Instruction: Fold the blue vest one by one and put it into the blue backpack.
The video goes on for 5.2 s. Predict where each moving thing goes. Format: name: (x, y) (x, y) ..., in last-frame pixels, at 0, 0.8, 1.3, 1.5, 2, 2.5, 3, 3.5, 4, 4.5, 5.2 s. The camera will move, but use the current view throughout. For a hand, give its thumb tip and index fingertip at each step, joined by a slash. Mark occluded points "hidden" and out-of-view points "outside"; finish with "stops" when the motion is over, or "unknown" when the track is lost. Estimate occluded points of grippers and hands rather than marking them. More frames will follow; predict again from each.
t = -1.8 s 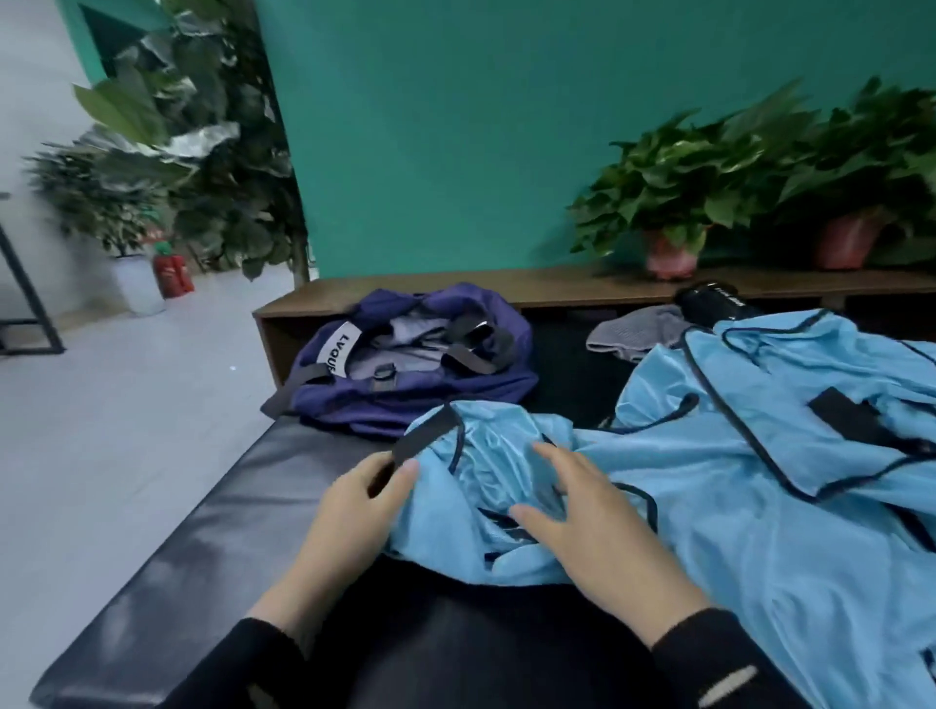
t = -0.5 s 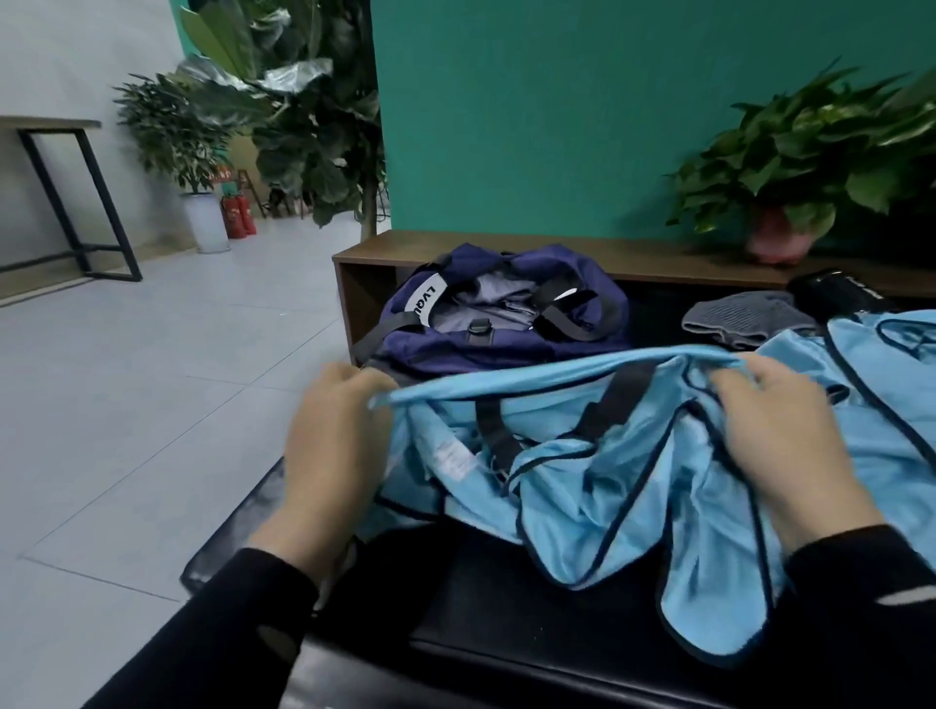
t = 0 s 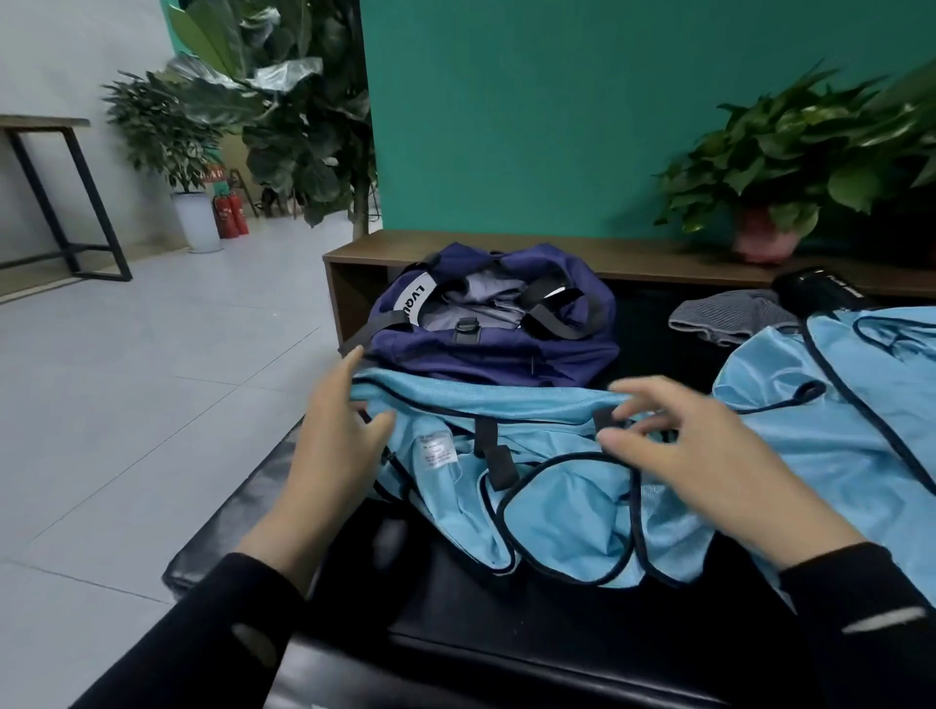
light blue vest with black trim: (526, 475) (566, 453) (533, 467) (543, 450) (495, 385) (526, 434) (507, 480) (541, 423) (529, 430) (583, 456) (622, 444)
left hand: (387, 414)/(368, 352) (357, 389)/(369, 420) (454, 415)/(447, 398) (390, 369)/(402, 371) (276, 200)/(338, 188) (403, 239)/(414, 290) (413, 422)/(402, 441) (438, 386)/(431, 358) (391, 419)/(372, 446) (435, 358)/(429, 346) (584, 401)/(560, 330)
right hand: (597, 438)/(605, 385) (725, 379)/(691, 390) (616, 458)/(628, 421) (639, 559)/(660, 507) (788, 360)/(769, 334) (691, 328)/(702, 290) (598, 459)/(599, 477) (673, 377)/(678, 361) (590, 464)/(591, 472) (682, 367)/(671, 357) (710, 274)/(686, 262)

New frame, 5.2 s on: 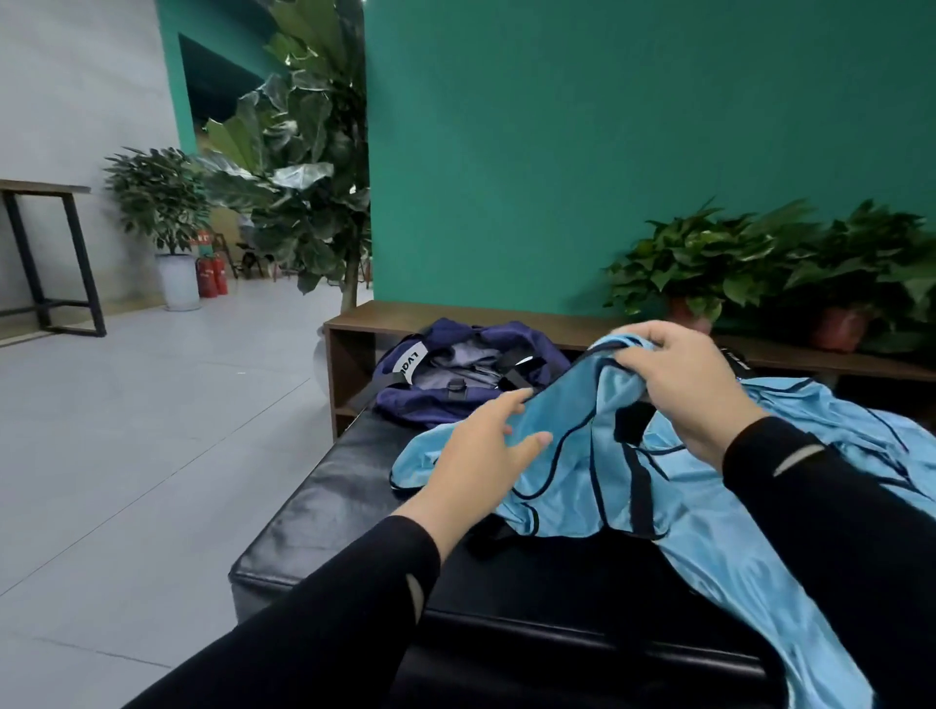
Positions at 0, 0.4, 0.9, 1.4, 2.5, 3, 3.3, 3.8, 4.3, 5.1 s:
light blue vest with black trim: (570, 460) (583, 418) (561, 442) (506, 444) (551, 460) (558, 429) (574, 375) (571, 439) (561, 470) (614, 330)
left hand: (546, 433)/(530, 388) (571, 312)/(530, 276) (547, 307)/(556, 326) (417, 318)/(438, 312) (402, 501)/(392, 505) (391, 302)/(407, 313) (389, 212)/(372, 180) (413, 239)/(411, 175) (438, 263)/(454, 285) (404, 124)/(365, 168)
right hand: (616, 357)/(601, 349) (641, 277)/(624, 235) (635, 305)/(627, 313) (578, 475)/(584, 488) (620, 326)/(633, 343) (700, 250)/(681, 254) (801, 133)/(767, 163) (737, 253)/(724, 300) (740, 246)/(719, 300) outside/(928, 83)

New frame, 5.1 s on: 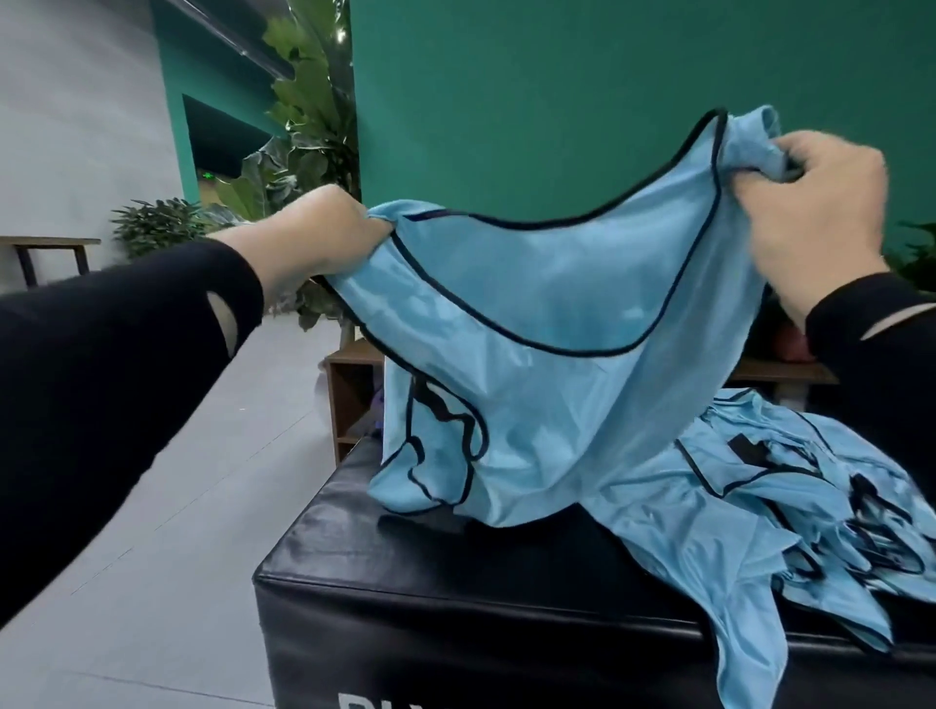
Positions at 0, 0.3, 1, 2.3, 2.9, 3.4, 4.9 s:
light blue vest with black trim: (548, 358) (526, 502) (502, 440) (479, 441) (467, 442) (478, 450) (491, 468)
left hand: (386, 216)/(358, 246) (427, 379)/(416, 394) (448, 442)/(447, 439) (467, 501)/(454, 457) (488, 513)/(501, 516) (466, 510)/(468, 491) (481, 462)/(479, 436)
right hand: (735, 166)/(742, 181) (622, 367)/(624, 371) (519, 455)/(535, 467) (495, 489)/(508, 451) (501, 376)/(514, 354) (517, 489)/(512, 456) (525, 481)/(518, 483)

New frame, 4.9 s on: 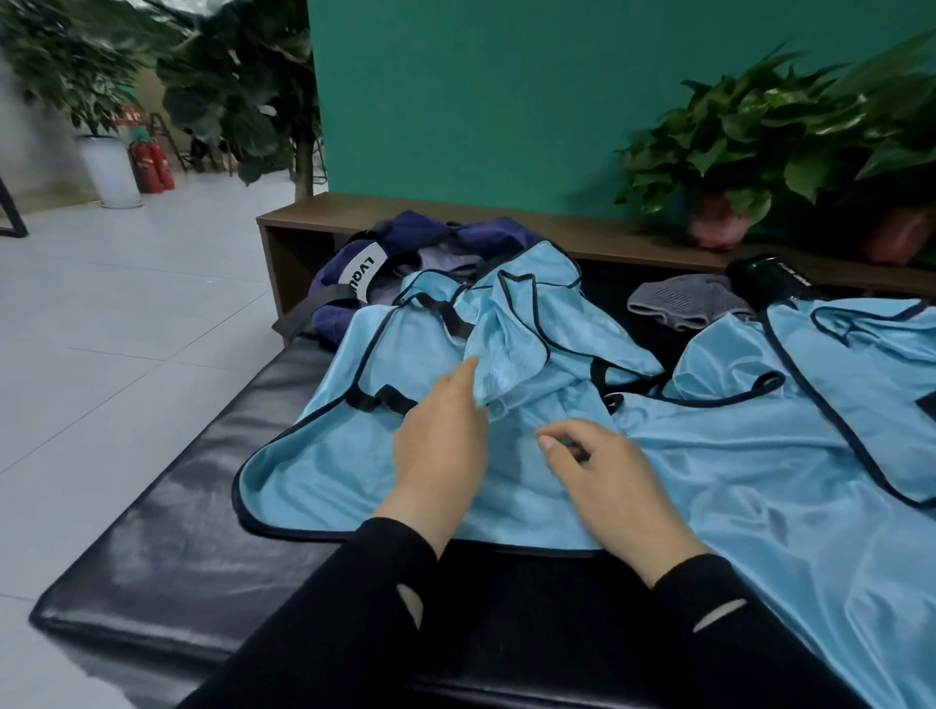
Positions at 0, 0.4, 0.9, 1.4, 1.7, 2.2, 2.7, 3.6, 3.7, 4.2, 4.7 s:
light blue vest with black trim: (490, 409) (479, 405) (484, 405) (478, 409) (473, 390) (472, 408) (461, 412) (457, 418) (456, 413) (462, 415) (465, 413)
left hand: (474, 398)/(472, 353) (499, 390)/(500, 363) (379, 306)/(390, 321) (394, 380)/(399, 377) (315, 288)/(343, 291) (282, 384)/(291, 392) (271, 482)/(291, 472) (270, 521)/(275, 515) (267, 504)/(262, 513) (279, 508)/(278, 511) (275, 482)/(250, 490)
right hand: (546, 436)/(534, 436) (562, 357)/(571, 314) (555, 358)/(568, 393) (585, 371)/(602, 395) (609, 338)/(587, 343) (613, 450)/(605, 464) (616, 505)/(598, 497) (584, 545)/(577, 544) (586, 526)/(589, 542) (562, 541)/(567, 543) (568, 562)/(587, 526)

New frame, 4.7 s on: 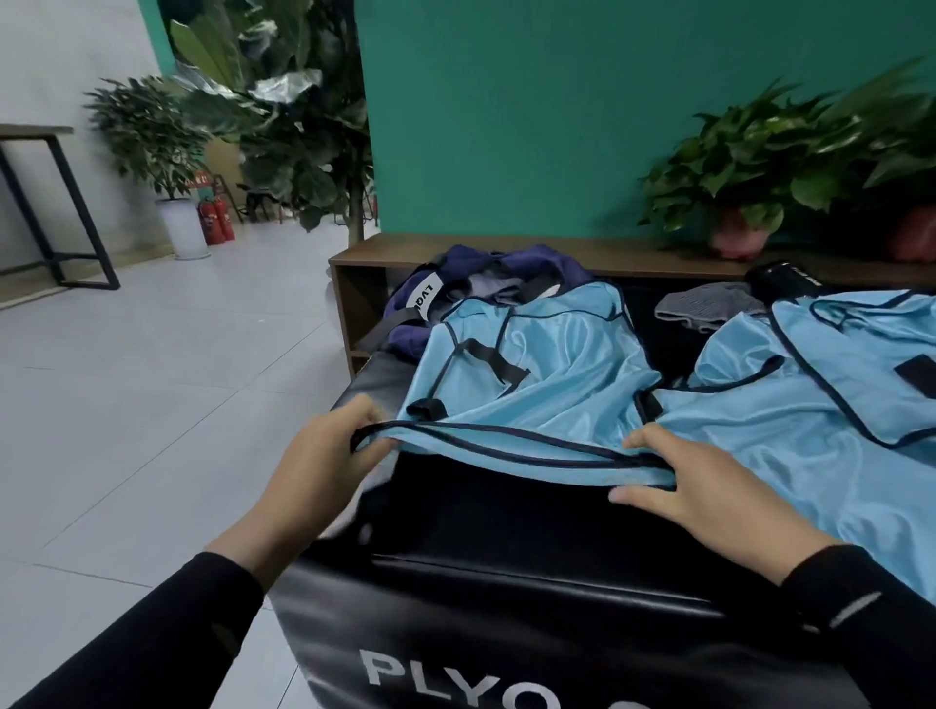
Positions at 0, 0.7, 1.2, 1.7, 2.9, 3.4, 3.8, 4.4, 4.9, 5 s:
light blue vest with black trim: (526, 387) (570, 244) (573, 469) outside (530, 399) (523, 453) (527, 379) (528, 384) (536, 338) (564, 317)
left hand: (394, 442)/(381, 444) outside (340, 209)/(290, 236) outside (354, 447)/(383, 437) (346, 397)/(351, 412) (409, 250)/(400, 229) (445, 437)/(450, 422) (381, 359)/(396, 356) (368, 299)/(380, 301)
right hand: (609, 492)/(623, 468) outside (847, 199)/(914, 232) outside (712, 478)/(686, 467) (704, 429)/(695, 445) (645, 292)/(661, 279) (600, 467)/(600, 433) (701, 351)/(672, 347) (729, 286)/(700, 288)

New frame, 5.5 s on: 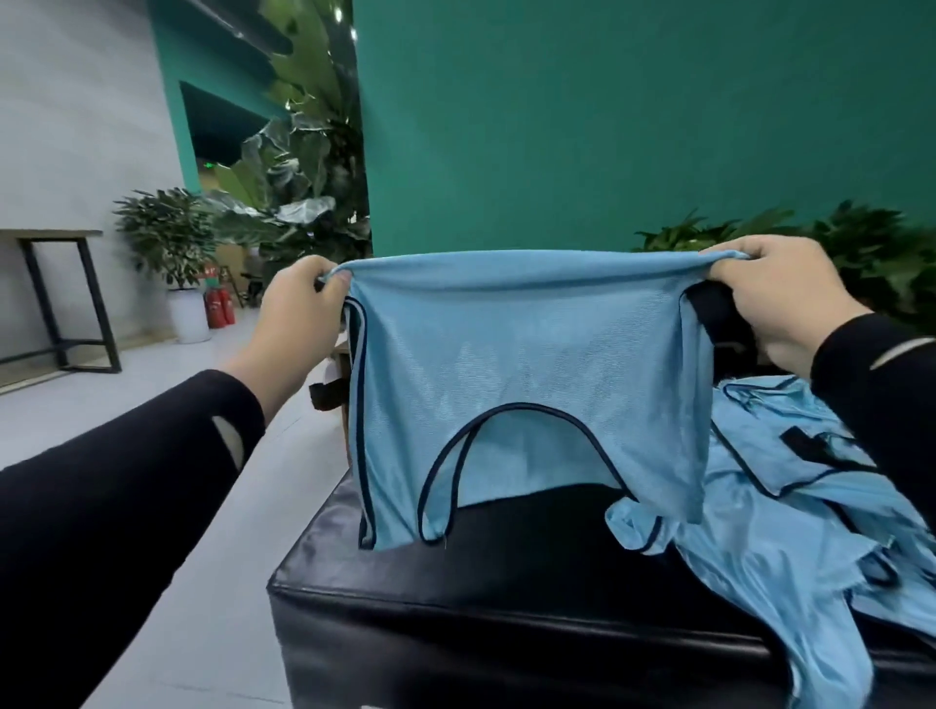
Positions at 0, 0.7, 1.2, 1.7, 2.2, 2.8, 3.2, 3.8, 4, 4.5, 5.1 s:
light blue vest with black trim: (526, 380) (499, 495) (488, 511) (481, 504) (478, 488) (488, 516) (485, 519) (470, 497) (468, 485) (473, 501) (468, 507)
left hand: (340, 271)/(348, 292) (377, 387)/(381, 396) (458, 489)/(455, 490) (391, 568)/(390, 530) (352, 527)/(376, 506) (374, 462)/(379, 458) (400, 551)/(395, 535) (365, 467)/(364, 478) (358, 450)/(362, 455) (396, 452)/(404, 454) (436, 499)/(434, 473)
right hand: (709, 272)/(695, 266) (611, 398)/(601, 395) (521, 488)/(528, 494) (584, 599)/(568, 555) (593, 536)/(569, 516) (554, 448)/(553, 440) (557, 528)/(556, 512) (560, 444)/(555, 450) (554, 436)/(552, 435) (475, 474)/(477, 486) (517, 487)/(530, 461)

